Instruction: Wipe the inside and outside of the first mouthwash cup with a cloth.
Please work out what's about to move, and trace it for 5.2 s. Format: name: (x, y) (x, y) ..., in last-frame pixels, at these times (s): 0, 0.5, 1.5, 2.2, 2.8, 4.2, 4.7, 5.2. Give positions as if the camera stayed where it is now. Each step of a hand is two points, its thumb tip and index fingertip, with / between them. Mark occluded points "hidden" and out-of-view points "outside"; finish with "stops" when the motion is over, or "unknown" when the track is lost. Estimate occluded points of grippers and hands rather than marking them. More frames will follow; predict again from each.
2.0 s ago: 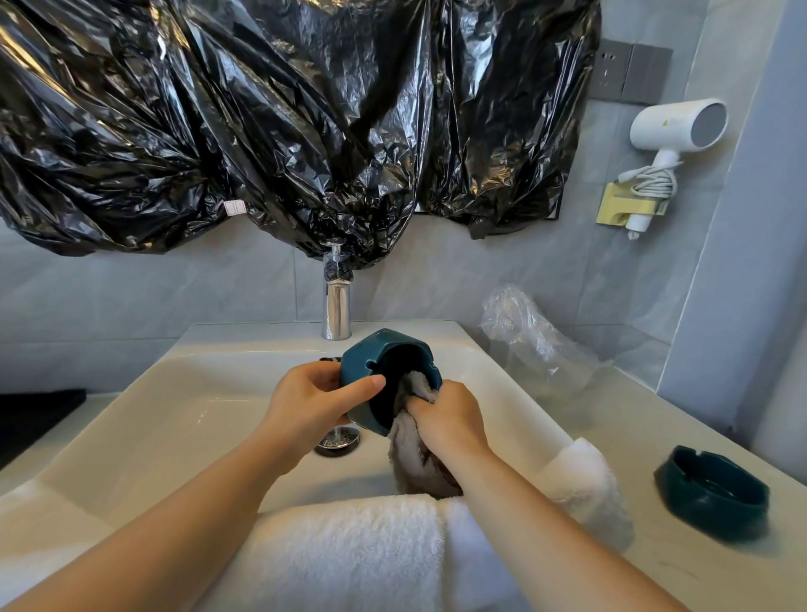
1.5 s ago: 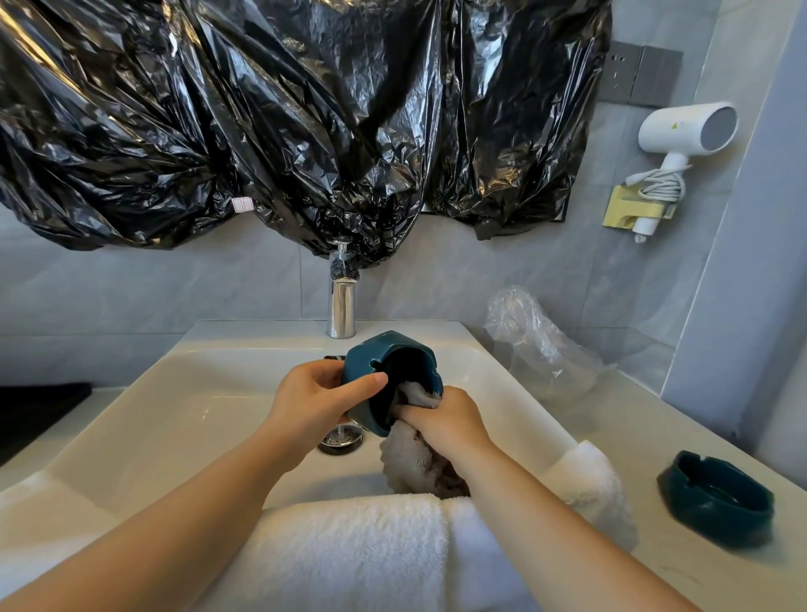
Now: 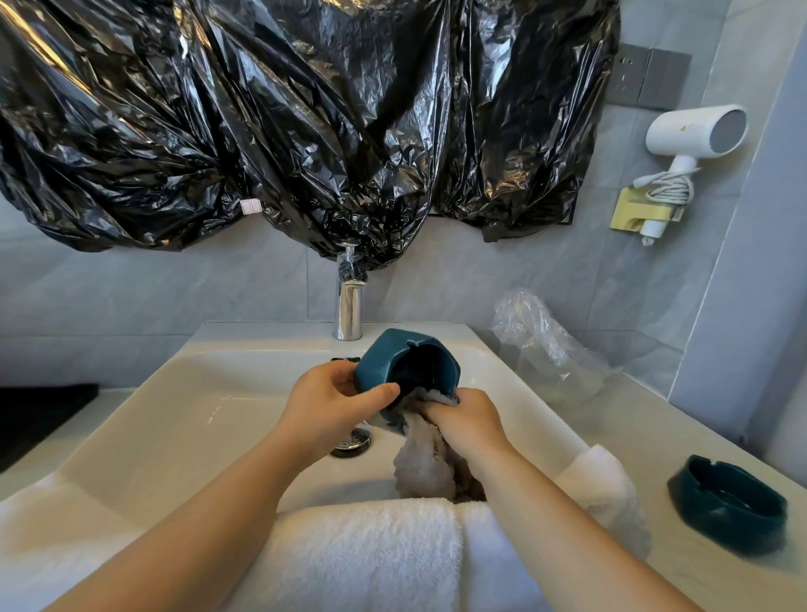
dark teal faceted cup: (406, 374) (393, 383) (395, 384) (370, 375) (375, 384) (394, 392) (387, 406) (392, 398)
left hand: (395, 385)/(386, 377) (385, 368)/(375, 371) (390, 370)/(375, 376) (363, 348)/(351, 363) (373, 358)/(358, 377) (401, 378)/(380, 370) (389, 397)/(377, 388) (397, 383)/(375, 368)
right hand: (417, 396)/(422, 405) (384, 422)/(391, 420) (403, 399)/(414, 388) (384, 400)/(388, 396) (412, 382)/(403, 384) (415, 393)/(417, 402) (403, 430)/(416, 422) (419, 411)/(419, 421)

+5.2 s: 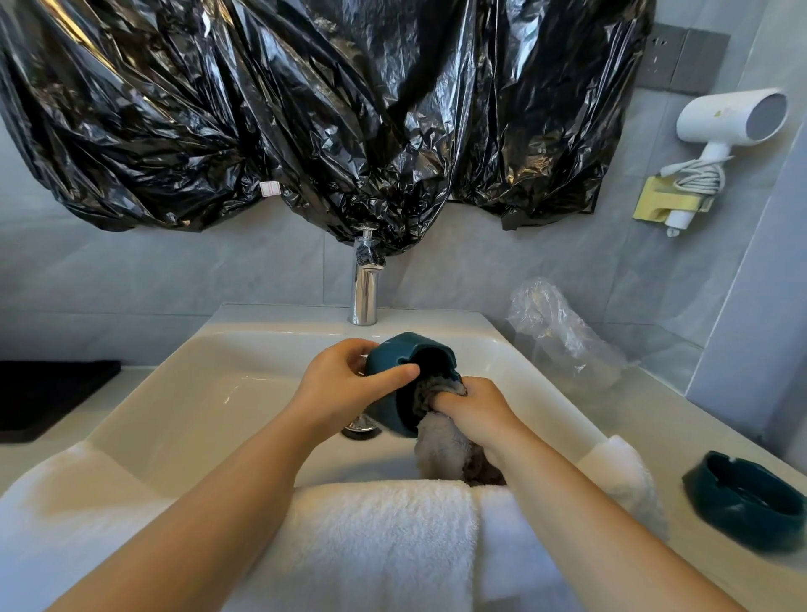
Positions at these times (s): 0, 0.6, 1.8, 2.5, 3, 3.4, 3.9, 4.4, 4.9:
left hand: (414, 366)/(391, 351) (409, 366)/(393, 358) (406, 347)/(380, 351) (398, 344)/(377, 371) (410, 359)/(378, 379) (406, 361)/(379, 385) (429, 390)/(403, 366) (403, 363)/(394, 366) (393, 344)/(384, 356)
right hand: (434, 396)/(434, 406) (434, 385)/(452, 363) (432, 394)/(434, 402) (401, 387)/(421, 373) (408, 403)/(424, 390) (424, 389)/(434, 390) (436, 397)/(435, 407) (425, 395)/(433, 398) (399, 399)/(403, 390)

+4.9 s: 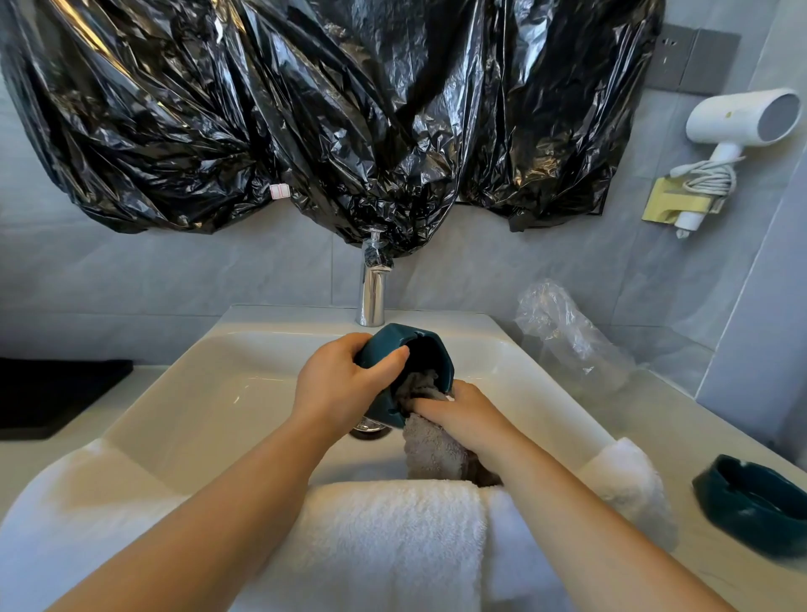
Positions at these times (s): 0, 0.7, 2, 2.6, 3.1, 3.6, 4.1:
dark teal faceted cup: (405, 372) (388, 382) (395, 379) (398, 380) (391, 380) (393, 385) (383, 376)
gray cloth: (435, 442) (443, 424) (462, 412) (436, 398) (436, 423) (443, 427) (421, 400)
left hand: (401, 345)/(392, 357) (389, 343)/(370, 370) (387, 335)/(376, 363) (385, 329)/(386, 356) (383, 330)/(379, 367) (384, 335)/(381, 372) (370, 326)/(361, 372)
right hand: (406, 400)/(410, 391) (457, 365)/(460, 374) (476, 336)/(478, 342) (429, 370)/(445, 333) (426, 375)/(425, 346) (436, 366)/(436, 361) (391, 398)/(402, 345)

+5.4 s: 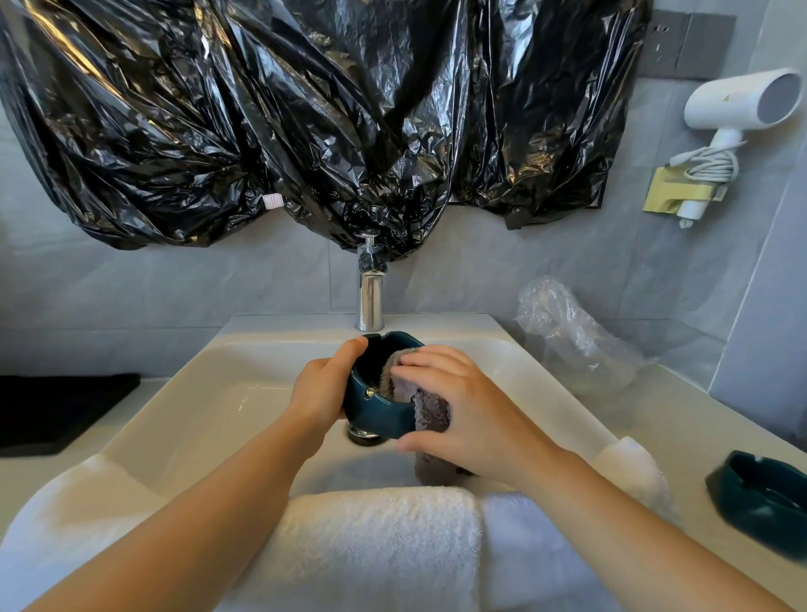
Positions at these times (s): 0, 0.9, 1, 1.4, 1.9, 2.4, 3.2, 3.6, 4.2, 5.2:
dark teal faceted cup: (385, 384) (392, 390) (391, 388) (396, 390) (394, 386) (398, 385) (401, 391) (399, 387) (400, 389) (381, 384)
gray cloth: (429, 411) (408, 411) (412, 399) (404, 399) (398, 402) (395, 396) (406, 402) (417, 414) (410, 398) (472, 410)
left hand: (360, 337)/(370, 362) (371, 338)/(382, 367) (370, 338)/(380, 366) (378, 343)/(386, 375) (374, 343)/(383, 368) (374, 343)/(386, 365) (379, 343)/(390, 369) (380, 339)/(390, 366) (380, 342)/(386, 373) (351, 337)/(351, 374)
right hand: (389, 442)/(386, 364) (405, 383)/(399, 352) (407, 389)/(402, 342) (381, 422)/(401, 375) (362, 412)/(365, 369) (364, 408)/(391, 384) (367, 429)/(401, 417) (387, 431)/(374, 372) (385, 433)/(386, 364) (467, 358)/(457, 376)

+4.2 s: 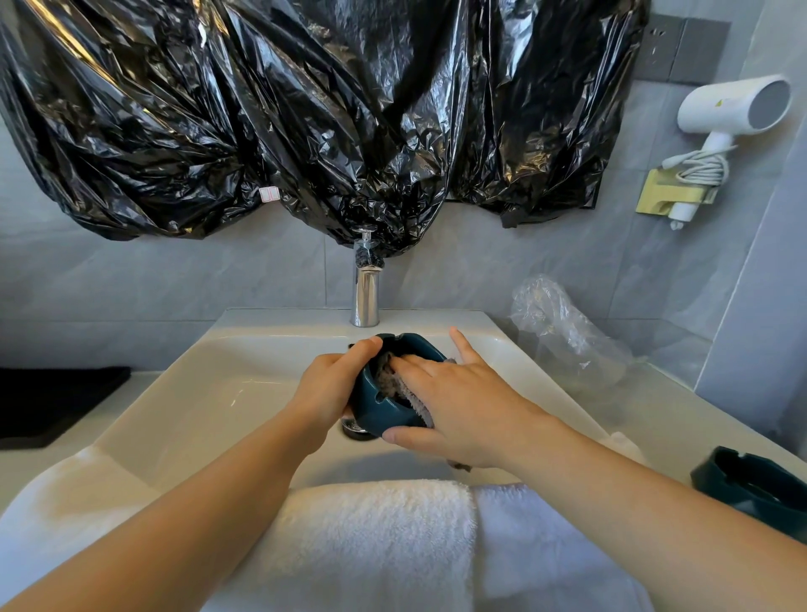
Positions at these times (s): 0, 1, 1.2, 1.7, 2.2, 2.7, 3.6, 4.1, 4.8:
dark teal faceted cup: (396, 384) (377, 379) (375, 378) (369, 360) (368, 363) (374, 360) (388, 380) (390, 416) (380, 407)
gray cloth: (406, 392) (467, 406) (480, 401) (428, 451) (414, 449) (439, 425) (432, 430) (442, 436) (450, 421)
left hand: (377, 337)/(382, 368) (348, 332)/(347, 369) (345, 330)/(346, 370) (329, 322)/(334, 350) (326, 324)/(331, 351) (342, 325)/(339, 352) (366, 340)/(360, 369) (387, 378)/(381, 410) (378, 383)/(381, 388)
right hand: (381, 427)/(382, 359) (463, 354)/(452, 372) (503, 349)/(491, 358) (437, 425)/(438, 404) (414, 441)/(424, 433) (440, 359)/(445, 376) (404, 391)/(405, 383) (413, 393)/(409, 392) (447, 362)/(442, 357)

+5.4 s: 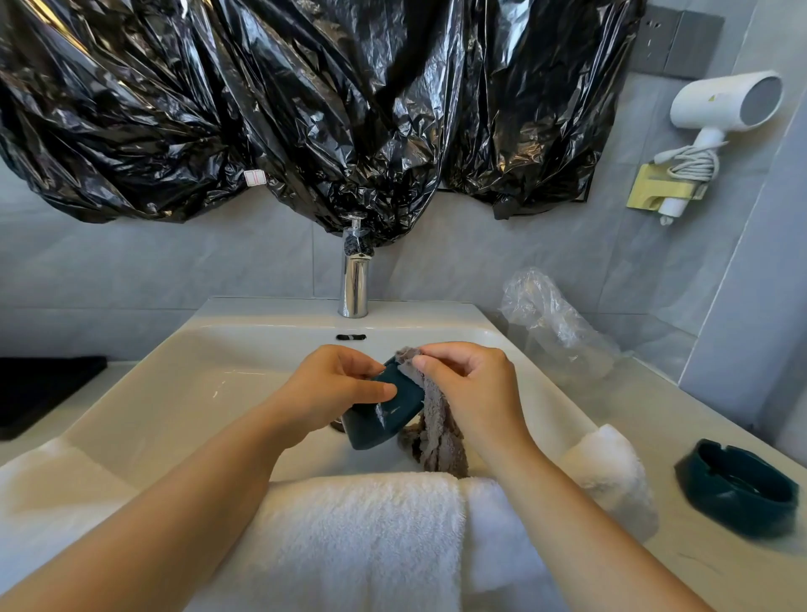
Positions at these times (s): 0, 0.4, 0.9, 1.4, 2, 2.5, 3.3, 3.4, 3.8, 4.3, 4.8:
dark teal faceted cup: (382, 405) (378, 410) (377, 407) (389, 390) (387, 391) (383, 405) (395, 396) (393, 396) (375, 406) (395, 406) (397, 407)
left hand: (390, 391)/(393, 386) (400, 385)/(395, 389) (396, 383)/(399, 384) (391, 369)/(399, 374) (387, 354)/(399, 371) (395, 382)/(393, 401) (397, 380)/(404, 394) (393, 376)/(403, 387) (390, 370)/(396, 387) (398, 387)/(408, 401) (398, 389)/(409, 402)
right hand: (421, 354)/(416, 344) (408, 364)/(403, 354) (409, 363)/(404, 356) (430, 350)/(423, 340) (438, 351)/(429, 350) (420, 364)/(413, 358) (439, 352)/(427, 362) (437, 356)/(427, 359) (418, 364)/(411, 363) (427, 348)/(421, 348) (431, 348)/(417, 354)

